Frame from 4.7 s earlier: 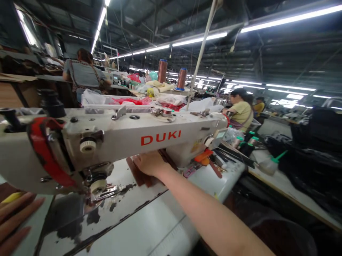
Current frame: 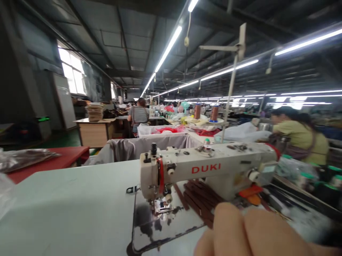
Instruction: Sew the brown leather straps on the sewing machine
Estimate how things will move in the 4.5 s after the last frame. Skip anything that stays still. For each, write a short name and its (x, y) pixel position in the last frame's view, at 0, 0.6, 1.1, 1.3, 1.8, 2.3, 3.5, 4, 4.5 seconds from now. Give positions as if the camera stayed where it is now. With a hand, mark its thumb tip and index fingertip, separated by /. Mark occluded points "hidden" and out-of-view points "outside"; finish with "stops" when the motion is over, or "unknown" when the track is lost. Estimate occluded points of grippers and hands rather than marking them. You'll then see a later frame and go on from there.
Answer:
brown leather strap: hidden (207, 215) (197, 230) (187, 228) (163, 239) (155, 232) (151, 206) (148, 203) (148, 230)

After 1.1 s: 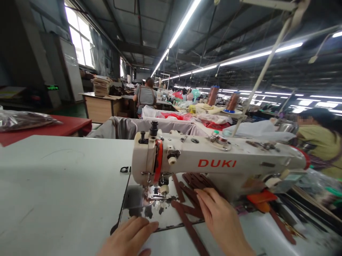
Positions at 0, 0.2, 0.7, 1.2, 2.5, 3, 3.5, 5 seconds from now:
brown leather strap: (191, 231) (180, 225) (149, 235) (143, 224) (143, 194) (140, 190) (135, 219) (144, 194)
right hand: (204, 201)/(196, 194) (188, 224)/(179, 217) (160, 240)/(147, 238) (145, 221)/(139, 222) (156, 211)/(155, 222) (154, 213)/(151, 223) (131, 243)/(131, 249) (209, 203)/(208, 204)

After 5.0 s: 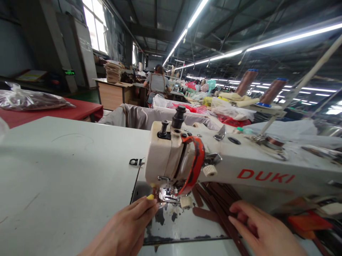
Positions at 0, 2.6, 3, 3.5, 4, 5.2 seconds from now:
brown leather strap: (156, 194) (50, 168) stops
brown leather strap: (232, 231) (154, 201) (156, 192) (149, 194) (151, 218) (156, 211)
brown leather strap: (215, 217) (215, 217) (215, 217) (215, 217) (215, 217) (214, 224)
left hand: (139, 223)/(162, 206) (136, 227)/(162, 211) (138, 216)/(159, 206) (145, 187)/(148, 186) (142, 208)/(149, 197) (142, 224)/(165, 208)

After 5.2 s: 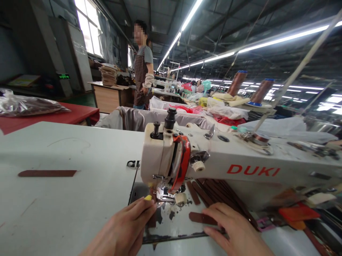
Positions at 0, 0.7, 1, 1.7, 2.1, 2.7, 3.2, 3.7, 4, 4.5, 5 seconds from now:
brown leather strap: (153, 210) (152, 198) (140, 187) (117, 165) stops
brown leather strap: (211, 220) (177, 235) (153, 245) (153, 234) (153, 229) (150, 215) (153, 196) (149, 218) (146, 235) (151, 227) (154, 223)
left hand: (140, 224)/(162, 207) (134, 215)/(153, 206) (139, 189)/(152, 186) (136, 229)/(160, 210) (138, 225)/(159, 207) (140, 224)/(161, 210) (138, 225)/(160, 211) unknown

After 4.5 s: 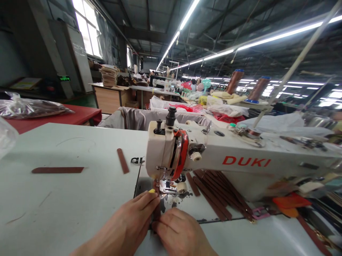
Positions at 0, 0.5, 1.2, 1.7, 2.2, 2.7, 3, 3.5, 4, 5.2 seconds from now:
brown leather strap: (157, 210) (160, 205) (156, 184) (143, 176) (131, 169) stops
brown leather strap: (212, 200) (208, 197) (212, 194) (156, 228) (157, 220) (156, 211) (156, 197) (157, 188) (147, 190) (157, 208)
left hand: (147, 217)/(164, 206) (147, 214)/(164, 199) (147, 215)/(164, 199) (147, 178)/(153, 183) (144, 215)/(163, 199) (144, 212)/(163, 198) (147, 212)/(164, 199) (144, 203)/(160, 195) (141, 190)/(150, 181) (146, 216)/(166, 202)
right hand: (159, 229)/(153, 230) (201, 202)/(195, 203) (211, 186)/(206, 187) (161, 246)/(149, 239) (161, 225)/(154, 221) (173, 229)/(158, 222) unknown

